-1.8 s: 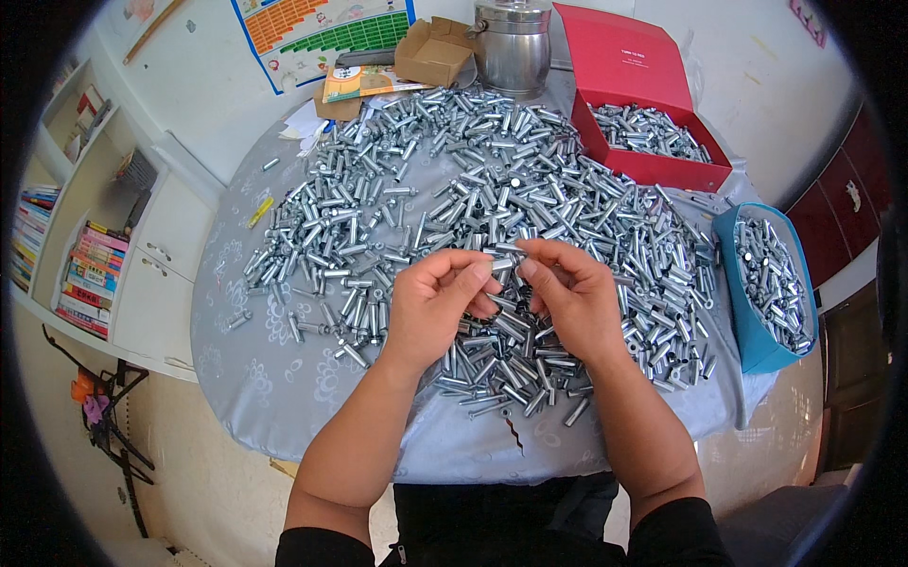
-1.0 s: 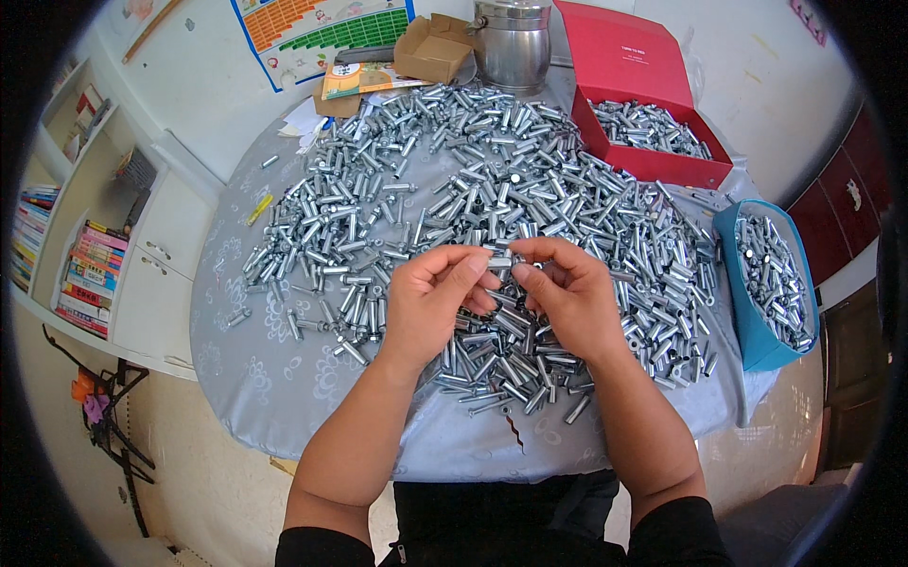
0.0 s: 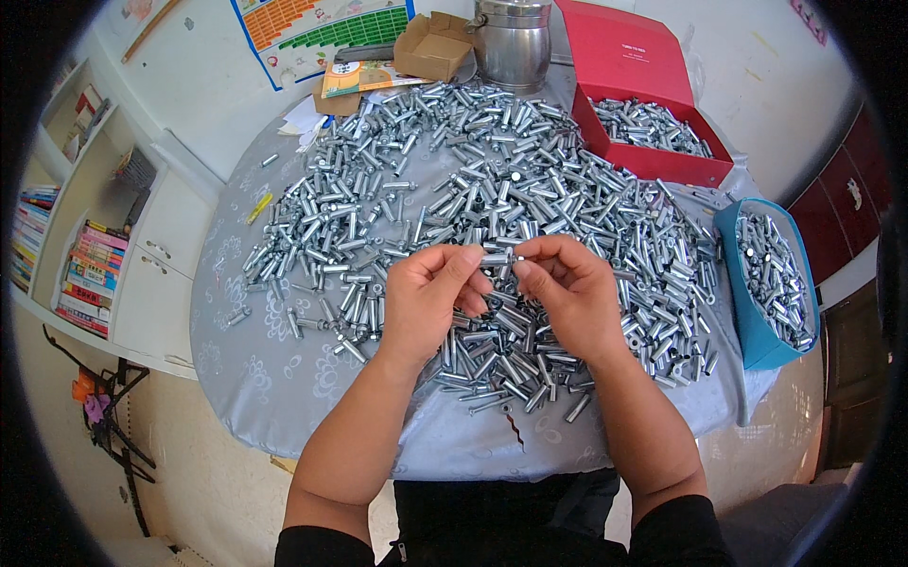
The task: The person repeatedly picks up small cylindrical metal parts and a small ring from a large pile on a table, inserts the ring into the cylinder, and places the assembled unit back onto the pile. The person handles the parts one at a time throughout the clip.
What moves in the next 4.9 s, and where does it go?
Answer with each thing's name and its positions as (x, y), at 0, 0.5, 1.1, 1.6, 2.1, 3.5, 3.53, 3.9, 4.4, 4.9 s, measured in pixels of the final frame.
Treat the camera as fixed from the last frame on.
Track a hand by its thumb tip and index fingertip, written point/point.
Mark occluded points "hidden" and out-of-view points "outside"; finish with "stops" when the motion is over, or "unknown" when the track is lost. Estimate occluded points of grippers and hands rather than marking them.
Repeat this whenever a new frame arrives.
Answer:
silver metal sleeve bolt: hidden hidden hidden hidden hidden (454, 244) (461, 245) (493, 264) stops
left hand: (471, 251)/(482, 261) (469, 249)/(480, 264) (469, 252)/(475, 245) (484, 263)/(484, 254) (469, 255)/(473, 249) (437, 250)/(436, 231) (446, 253)/(446, 233) (481, 271)/(487, 252) (488, 272)/(495, 258) (476, 256)/(484, 263)
right hand: (522, 265)/(519, 255) (520, 263)/(516, 261) (525, 265)/(526, 239) (520, 267)/(520, 255) (539, 248)/(540, 232) (545, 242)/(531, 253) (539, 246)/(524, 260) (523, 259)/(524, 293) (529, 254)/(531, 286) (522, 259)/(519, 265)

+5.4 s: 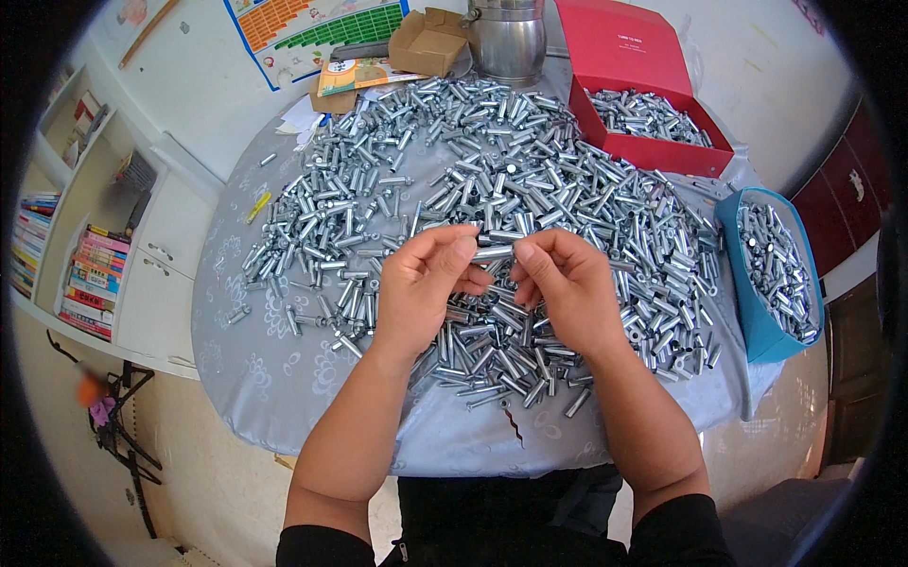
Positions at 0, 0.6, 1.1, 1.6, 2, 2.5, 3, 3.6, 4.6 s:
silver metal sleeve bolt: (494, 252) (496, 255) (489, 252) (498, 261) (494, 261) (494, 262) (494, 260) (494, 265) (476, 266)
left hand: (466, 241)/(477, 239) (473, 255)/(481, 249) (462, 247)/(472, 249) (477, 264)/(486, 254) (473, 269)/(485, 259) (470, 264)/(482, 260) (470, 260)/(482, 256) (470, 259)/(477, 256) (455, 242)/(457, 278)
right hand: (521, 247)/(516, 258) (519, 252)/(515, 260) (513, 259)/(510, 249) (519, 258)/(515, 256) (520, 260)/(515, 248) (520, 262)/(515, 245) (521, 259)/(516, 251) (517, 269)/(513, 258) (520, 266)/(524, 240)

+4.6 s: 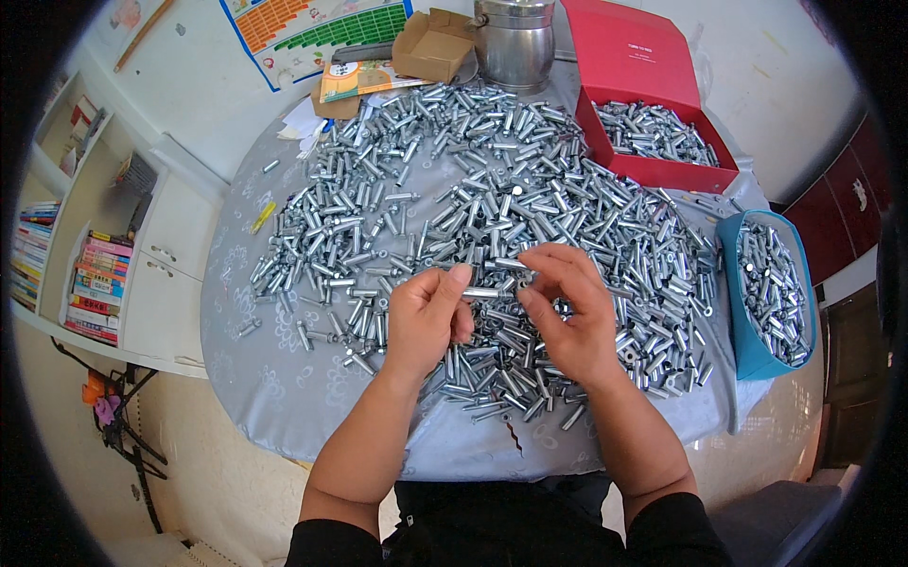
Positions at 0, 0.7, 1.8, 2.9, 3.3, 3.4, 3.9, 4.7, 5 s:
silver metal sleeve bolt: hidden hidden hidden (410, 262) (446, 260) (458, 269) (444, 286) (454, 276) (461, 271)
left hand: (462, 269)/(464, 302) (457, 268)/(461, 290) (475, 287)/(483, 279) (411, 268)/(408, 247) (431, 264)/(437, 250) (435, 264)/(447, 251) (467, 286)/(455, 245) (462, 283)/(459, 264) (460, 284)/(459, 240)
right hand: (525, 296)/(529, 273) (517, 297)/(527, 279) (533, 280)/(536, 259) (563, 261)/(562, 245) (535, 278)/(532, 268) (534, 279)/(529, 271) (524, 288)/(521, 282) stops

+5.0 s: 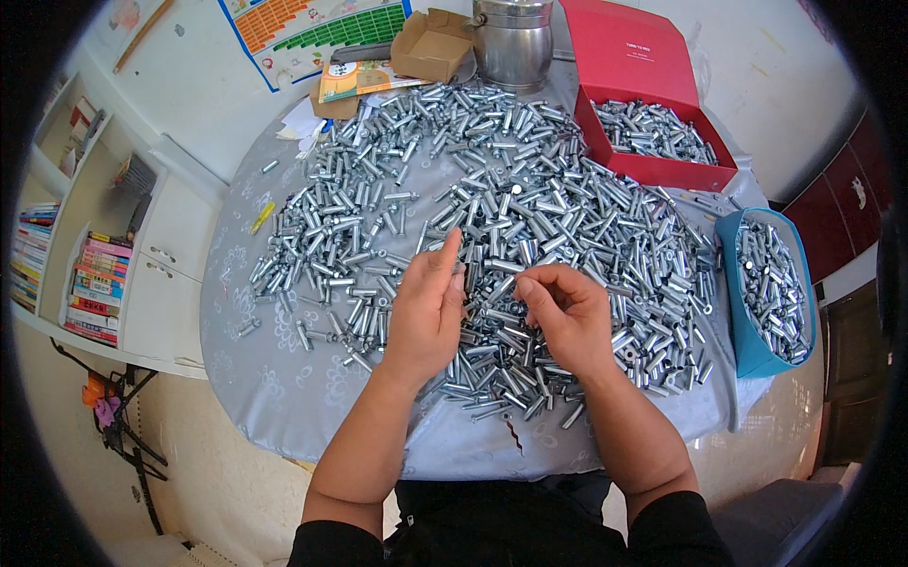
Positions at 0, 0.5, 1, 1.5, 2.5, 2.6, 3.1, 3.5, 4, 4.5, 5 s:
silver metal sleeve bolt: (460, 269) (485, 290) (488, 298) (501, 292) (498, 287) (501, 291) (497, 288) (498, 287) (496, 287) (489, 288) (486, 295)
left hand: (460, 282)/(458, 238) (488, 301)/(485, 281) (499, 309)/(493, 289) (489, 307)/(494, 285) (475, 284)/(486, 286) (480, 288)/(491, 288) (476, 285)/(487, 285) (476, 285)/(487, 284) (473, 283)/(485, 280) (464, 272)/(476, 298) (466, 273)/(474, 310)
right hand: (523, 285)/(519, 283) (522, 282)/(518, 282) (514, 291)/(512, 293) (526, 280)/(521, 292) (516, 294)/(515, 276) (516, 299)/(515, 283) (516, 291)/(515, 276) (518, 288)/(514, 277) (518, 290)/(515, 280) (518, 303)/(517, 281) (512, 309)/(510, 290)

